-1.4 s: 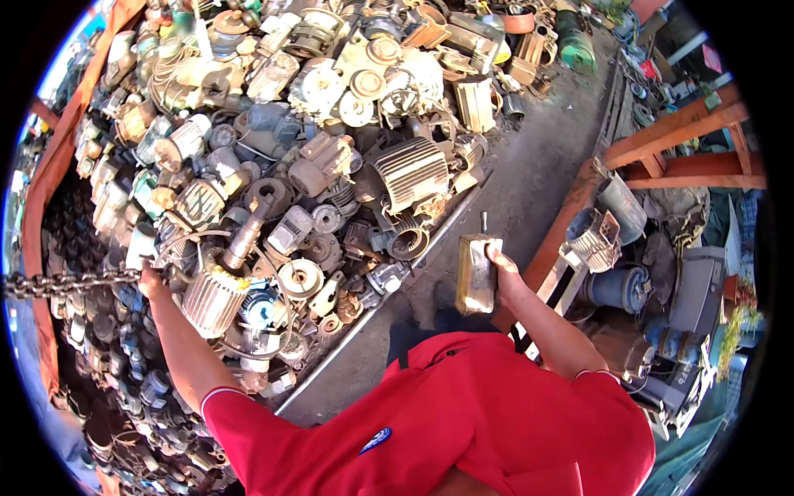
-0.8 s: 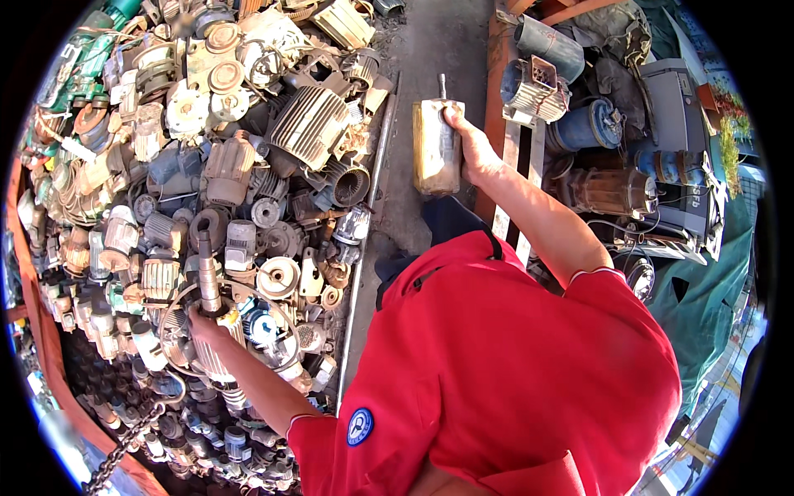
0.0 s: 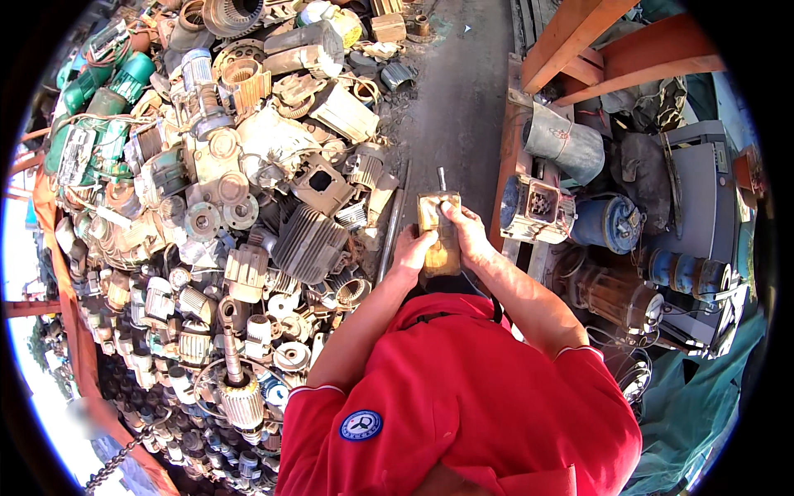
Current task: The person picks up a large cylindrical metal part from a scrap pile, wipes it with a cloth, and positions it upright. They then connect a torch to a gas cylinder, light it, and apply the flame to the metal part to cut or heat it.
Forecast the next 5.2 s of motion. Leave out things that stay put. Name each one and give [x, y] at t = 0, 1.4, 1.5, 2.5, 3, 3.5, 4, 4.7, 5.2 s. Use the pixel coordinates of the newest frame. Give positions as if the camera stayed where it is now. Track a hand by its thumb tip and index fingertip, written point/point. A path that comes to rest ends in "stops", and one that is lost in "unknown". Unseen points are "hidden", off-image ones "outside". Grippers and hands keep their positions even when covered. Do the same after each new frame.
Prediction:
yellow metal control box with lever: [440, 233] [356, 86] [355, 87] [384, 136] [551, 173] [578, 294] hidden hidden hidden
left hand: [434, 232]/[433, 224] [345, 84]/[349, 98] [346, 86]/[350, 99] [452, 181]/[451, 183] [529, 114]/[525, 114] [557, 78]/[552, 79] [414, 45]/[403, 52] outside outside
right hand: [445, 206]/[438, 205] [326, 76]/[329, 92] [326, 76]/[329, 94] [372, 128]/[373, 145] [551, 173]/[546, 186] [586, 298]/[575, 300] [593, 306]/[579, 317] outside outside

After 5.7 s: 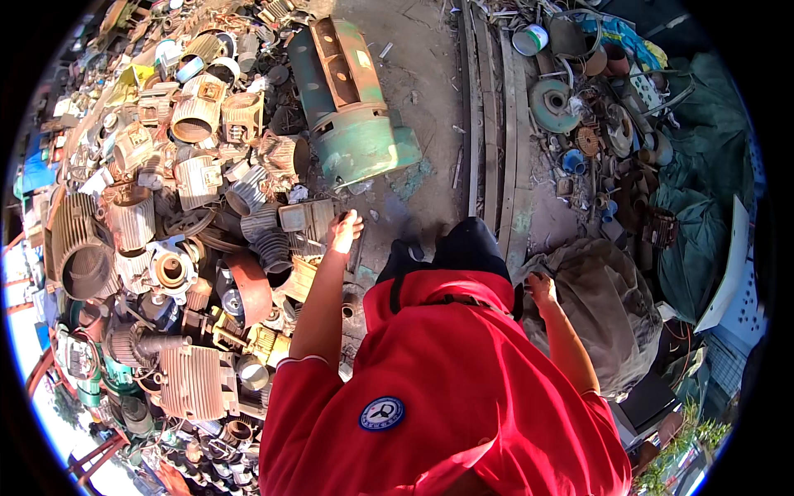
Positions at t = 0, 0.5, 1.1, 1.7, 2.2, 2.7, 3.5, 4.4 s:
large rusty green cylindrical motor housing: [344, 105] [344, 105] [344, 105] [344, 105] [344, 105] [344, 105] [344, 105] [340, 89]
left hand: [352, 216]/[355, 218] [338, 218]/[344, 225] [370, 32]/[377, 40] [412, 53]/[422, 58] outside [483, 4]/[482, 7] [446, 3]/[440, 4] [359, 33]/[345, 36]
right hand: [529, 275]/[526, 278] [541, 117]/[538, 123] [529, 28]/[531, 34] outside outside outside outside [313, 30]/[314, 36]

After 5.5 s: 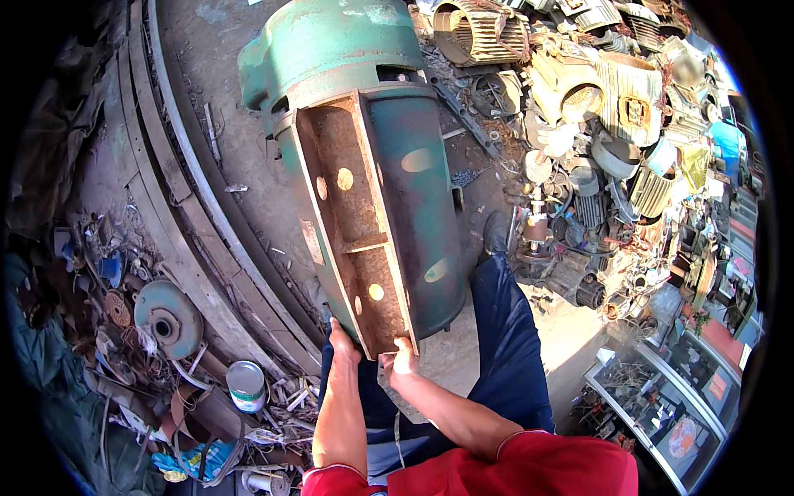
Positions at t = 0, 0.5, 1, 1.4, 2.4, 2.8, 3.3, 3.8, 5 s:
large rusty green cylindrical motor housing: [362, 174] [391, 166] [363, 176] [353, 176] [384, 156] [401, 153] [420, 150] [433, 147] [397, 156]
long grey metal bar with holes: [469, 122] [469, 122] [469, 122] [463, 123] [680, 94] [543, 114] [543, 114] [543, 114] hidden
left hand: [335, 318]/[353, 310] [364, 309]/[382, 294] [358, 309]/[366, 298] [353, 314]/[360, 304] [378, 302]/[387, 290] [388, 301]/[396, 289] [419, 298]/[416, 292] [439, 287]/[433, 280] [426, 305]/[418, 302]
right hand: [395, 339]/[398, 329] [431, 341]/[421, 339] [494, 161]/[501, 146] [476, 173]/[484, 169] [554, 217]/[566, 192] [468, 287]/[475, 258] [508, 255]/[509, 232] [540, 211]/[524, 206] [558, 158]/[573, 154]

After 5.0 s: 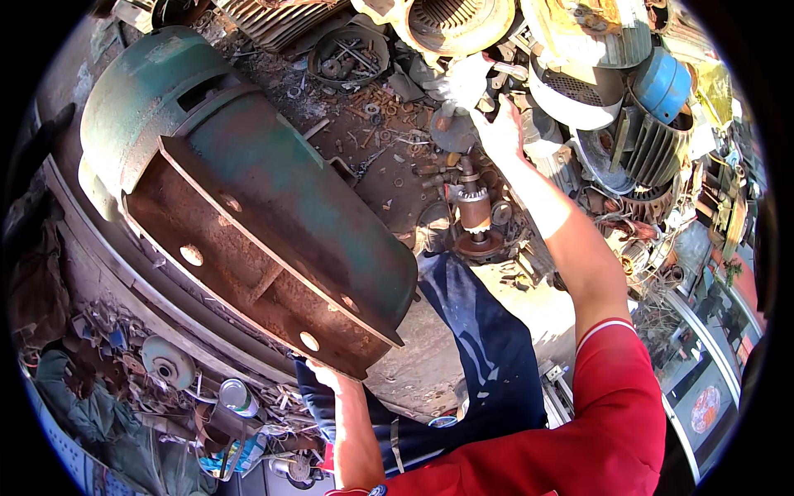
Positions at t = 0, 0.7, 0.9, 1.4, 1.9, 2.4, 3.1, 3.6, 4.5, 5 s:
large rusty green cylindrical motor housing: [246, 198] [254, 233] [254, 261] stops
dirty white work glove: [464, 82] [408, 370] [325, 432] [258, 410] [262, 396] [270, 406] [293, 413] [299, 410] [355, 399] [376, 384]
left hand: [308, 351]/[313, 340] [326, 383]/[332, 372] [330, 435]/[334, 410] [277, 408]/[278, 407] [292, 421]/[273, 410] [287, 412]/[290, 409] [313, 424]/[311, 425] [307, 417]/[310, 418] [374, 424]/[372, 425] [379, 415]/[377, 411]
right hand: [471, 114]/[501, 97] [442, 365]/[434, 374] [363, 423]/[340, 426] [275, 434]/[280, 412] [284, 405]/[287, 389] [285, 412]/[285, 405] [316, 422]/[314, 411] [319, 410]/[320, 403] [353, 386]/[355, 387] [354, 374]/[363, 362]

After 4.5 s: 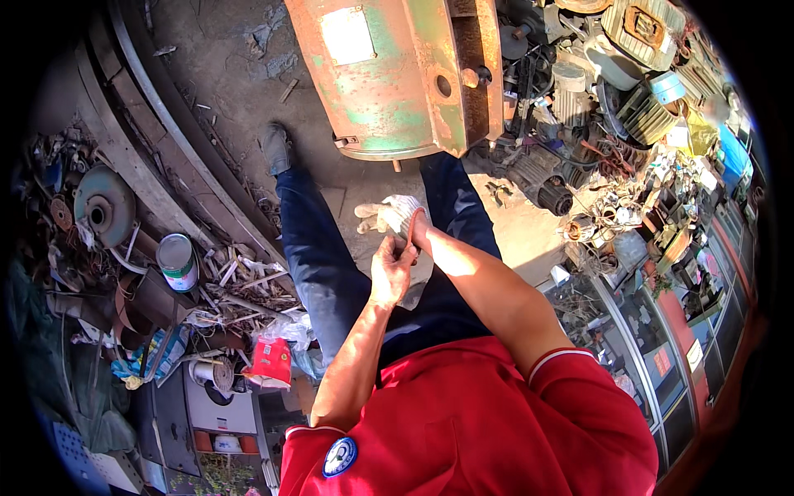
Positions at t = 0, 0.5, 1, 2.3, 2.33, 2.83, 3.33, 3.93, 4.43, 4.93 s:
large rusty green cylindrical motor housing: [397, 56] [397, 56] [383, 25] [253, 23] [280, 30] outside outside [386, 9] [425, 23] [391, 40]
dirty white work glove: [392, 217] [410, 209] hidden hidden hidden hidden hidden hidden hidden hidden
left hand: [413, 248]/[410, 251] [421, 237]/[413, 237] [322, 108]/[328, 117] [216, 102]/[226, 116] [212, 105]/[223, 117] [189, 111]/[207, 117] [231, 110]/[239, 124] [315, 99]/[312, 122] [330, 148]/[302, 141] [329, 159]/[338, 164]
right hand: [376, 214]/[372, 220] [379, 201]/[381, 198] [373, 164]/[377, 152] [333, 191]/[339, 174] [357, 163]/[366, 146] [257, 89]/[289, 59] [391, 81]/[404, 92] [465, 82]/[467, 87] [515, 75]/[505, 70] [519, 80]/[512, 77]

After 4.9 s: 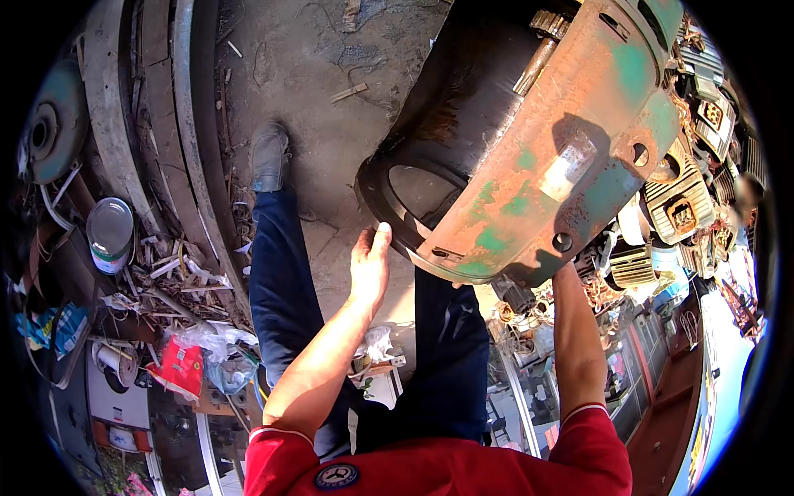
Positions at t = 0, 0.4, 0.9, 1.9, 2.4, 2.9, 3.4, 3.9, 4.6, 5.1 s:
large rusty green cylindrical motor housing: [527, 136] [526, 142] [544, 116] [434, 44] [426, 29] [423, 51] [435, 58] [412, 37] [450, 16] [484, 33]
left hand: [388, 226]/[379, 224] [391, 224]/[388, 225] [393, 282]/[371, 263] [255, 355]/[243, 327] [192, 306]/[186, 273] [247, 292]/[239, 255] [278, 142]/[277, 137] [292, 96]/[319, 103] [310, 103]/[316, 110] [374, 124]/[352, 134]
right hand: [572, 216]/[564, 205] [571, 215]/[563, 206] [549, 277]/[546, 266] [477, 209]/[498, 164] [375, 230]/[386, 175] [410, 233]/[413, 179] [448, 242]/[451, 194] [419, 241]/[425, 191] [537, 241]/[551, 212] [571, 227]/[578, 205]

